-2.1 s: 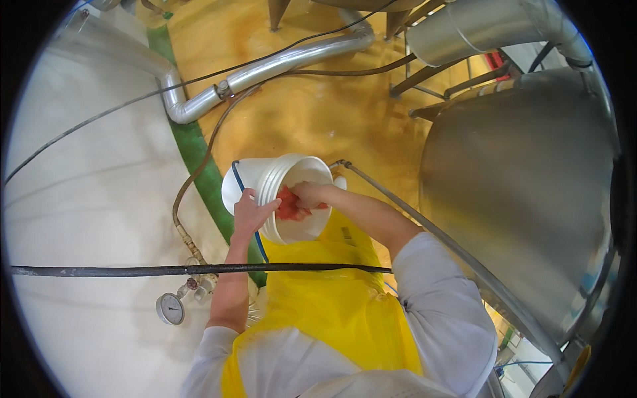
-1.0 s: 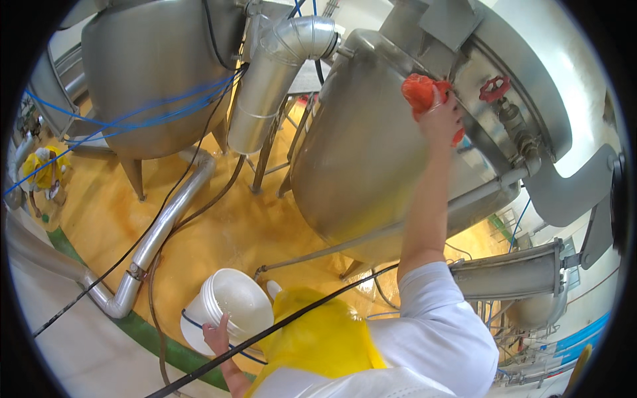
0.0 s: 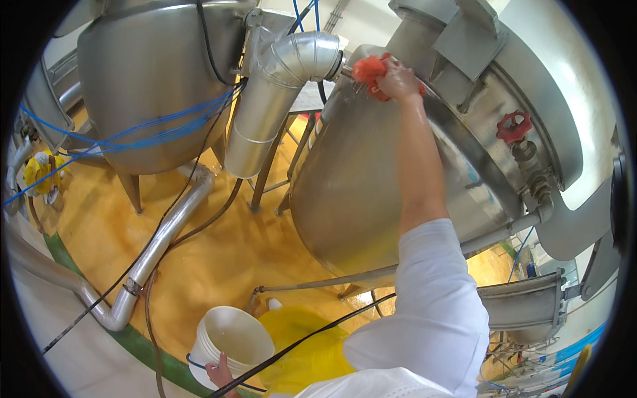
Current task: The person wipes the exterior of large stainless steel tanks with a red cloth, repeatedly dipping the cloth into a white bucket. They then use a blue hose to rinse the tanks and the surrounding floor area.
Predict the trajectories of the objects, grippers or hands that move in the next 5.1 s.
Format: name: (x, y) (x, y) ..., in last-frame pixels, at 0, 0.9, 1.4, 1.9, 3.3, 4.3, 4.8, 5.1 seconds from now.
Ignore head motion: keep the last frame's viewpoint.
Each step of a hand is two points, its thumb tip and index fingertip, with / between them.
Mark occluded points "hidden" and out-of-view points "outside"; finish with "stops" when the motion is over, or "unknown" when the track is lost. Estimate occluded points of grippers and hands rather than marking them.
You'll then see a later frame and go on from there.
white plastic bucket: (232, 344) (231, 335) (229, 331) (252, 339) (323, 335) (379, 348) (415, 348) (424, 356)
red cloth: (376, 74) (391, 120) (254, 326) (416, 313) stops
blue water hose: (221, 375) (215, 359) (207, 357) (228, 370) hidden (364, 370) (408, 366) (432, 367)
left hand: (224, 353)/(216, 366) (222, 340)/(213, 349) (216, 339)/(209, 348) (225, 347)/(229, 360) (314, 328)/(309, 338) (367, 349)/(358, 357) (412, 351)/(405, 357) (435, 358)/(432, 362)
right hand: (379, 74)/(386, 60) (397, 138)/(407, 120) (263, 323)/(255, 319) (323, 330)/(314, 319) (420, 359)/(417, 358) (467, 315)/(463, 311) (430, 347)/(426, 347) (431, 351)/(424, 352)

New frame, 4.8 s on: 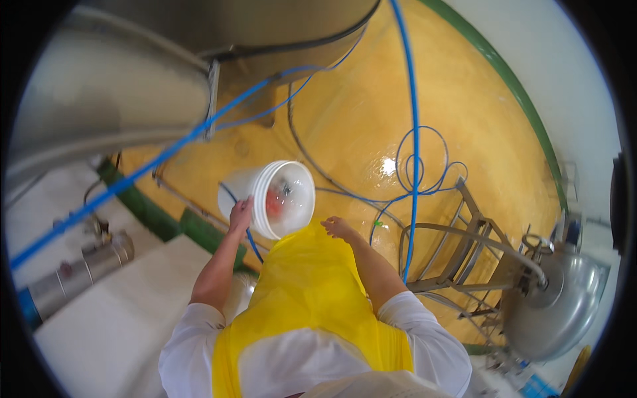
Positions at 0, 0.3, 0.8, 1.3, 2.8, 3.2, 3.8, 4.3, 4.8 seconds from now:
white plastic bucket: (271, 200) (291, 225) (295, 224) (347, 170) (366, 177) stops
blue water hose: (242, 219) (249, 236) (251, 238) (227, 258) (321, 208) (327, 186) (312, 157) (326, 128) (343, 78)
left hand: (250, 197)/(250, 206) (260, 224)/(261, 231) (251, 225)/(251, 221) (225, 252)/(233, 256) (302, 265)/(297, 265) (295, 260)/(289, 260) (271, 239)/(266, 243) (265, 229)/(261, 232) (239, 221)/(237, 225)
right hand: (320, 222)/(326, 220) (319, 229)/(318, 227) (342, 240)/(339, 232) (355, 185)/(352, 183) (324, 233)/(311, 212) (333, 231)/(319, 203) (305, 187)/(289, 155) (317, 135)/(306, 120) (323, 86)/(319, 61)

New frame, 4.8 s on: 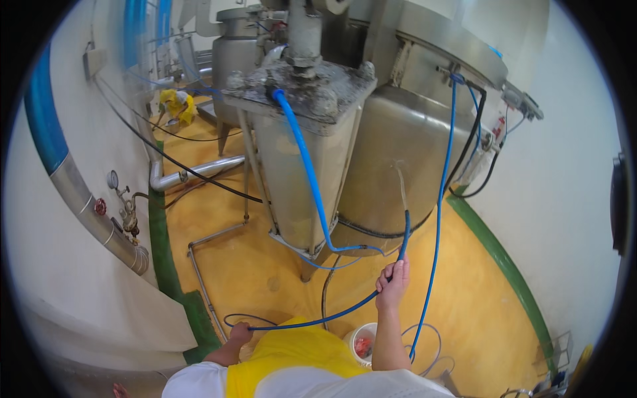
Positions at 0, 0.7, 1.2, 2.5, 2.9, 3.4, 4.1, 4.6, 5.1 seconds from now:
blue water hose: (398, 264) (428, 242) (439, 285) (395, 324) (395, 327) (383, 331) (377, 329) (385, 335) (380, 336)
left hand: (255, 329)/(250, 331) (280, 342)/(275, 341) (257, 333)/(255, 332) (266, 15)/(259, 13) (230, 52)/(223, 47) (183, 160)/(185, 155) (256, 8)/(263, 16) (258, 8)/(263, 10) (258, 9)/(268, 14)
right hand: (400, 261)/(401, 248) (444, 239)/(439, 222) (437, 268)/(432, 250) (397, 321)/(392, 313) (395, 324)/(389, 316) (384, 327)/(378, 320) (378, 328)/(371, 321) (386, 332)/(379, 326) (379, 332)/(373, 327)

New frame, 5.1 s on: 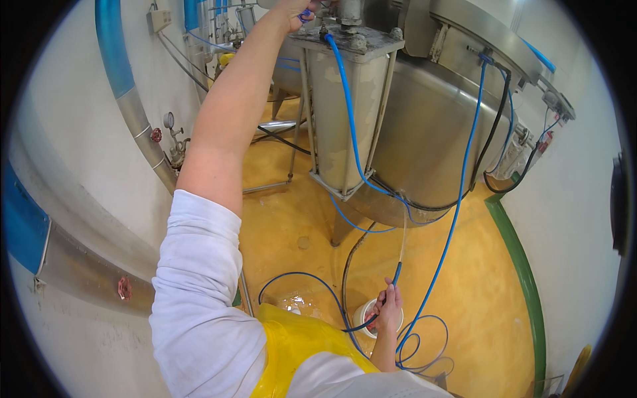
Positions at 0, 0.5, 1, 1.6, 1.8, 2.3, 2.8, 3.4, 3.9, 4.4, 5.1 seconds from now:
blue water hose: (391, 291) (392, 292) (386, 294) (422, 283) (440, 269) (374, 297) (415, 293) (496, 254) (537, 155) (565, 154) (530, 192)
left hand: outside outside (266, 54)/(262, 55) (244, 288)/(238, 290) (239, 308)/(237, 309) (244, 307)/(243, 308) (252, 311)/(250, 312) (249, 316)/(247, 318) (241, 317)/(242, 320) (240, 316)/(239, 322) (239, 314)/(238, 315)
right hand: (392, 286)/(387, 281) (392, 288)/(387, 283) (387, 290)/(383, 284) (427, 279)/(433, 262) (443, 268)/(447, 249) (375, 293)/(373, 278) (416, 292)/(417, 274) (508, 246)/(509, 226) (547, 134)/(541, 117) (574, 129)/(571, 122) (542, 176)/(539, 165)

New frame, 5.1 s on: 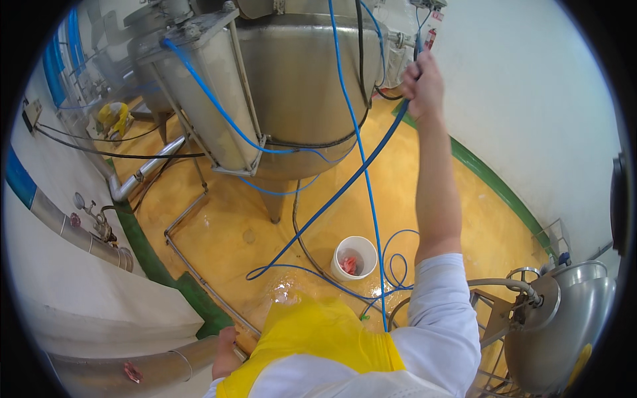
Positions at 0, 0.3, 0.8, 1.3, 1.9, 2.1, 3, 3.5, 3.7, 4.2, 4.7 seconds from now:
blue water hose: (414, 75) (331, 166) (277, 272) (289, 282) (288, 287) (292, 286) (260, 263) (151, 151) (140, 123) (177, 168) (280, 247)
small purple tool: hidden hidden (218, 285) (234, 270) (244, 283) (247, 285) hidden hidden hidden hidden hidden
left hand: (237, 332)/(236, 333) (231, 338)/(231, 338) (216, 265)/(220, 267) (234, 250)/(234, 253) (249, 261)/(253, 265) (254, 266)/(257, 267) (241, 301)/(243, 303) (230, 313)/(227, 317) (229, 312)/(227, 315) (228, 315)/(229, 317) (223, 313)/(224, 317)
right hand: (418, 56)/(412, 49) (338, 147)/(334, 137) (277, 267)/(270, 258) (288, 280)/(280, 272) (289, 285)/(281, 277) (292, 285)/(285, 278) (253, 253)/(249, 247) (143, 137)/(144, 127) (133, 110)/(135, 98) (172, 162)/(174, 153) (273, 236)/(274, 227)

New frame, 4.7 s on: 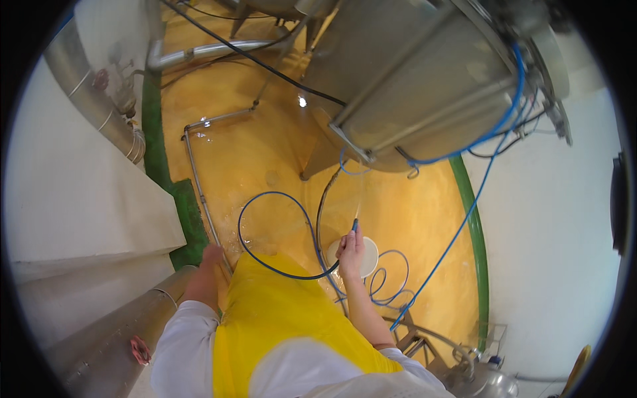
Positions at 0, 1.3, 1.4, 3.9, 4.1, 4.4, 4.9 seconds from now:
blue water hose: (350, 244) (357, 305) (356, 305) (340, 237) (362, 227) (365, 220) (353, 276)
left hand: (220, 252)/(219, 255) (268, 272)/(263, 268) (272, 272)/(267, 268) (352, 233)/(338, 237) (371, 221)/(358, 228) (370, 210)/(366, 218) (346, 251)/(342, 247)
right hand: (352, 232)/(353, 221) (359, 300)/(359, 289) (359, 299)/(358, 288) unknown

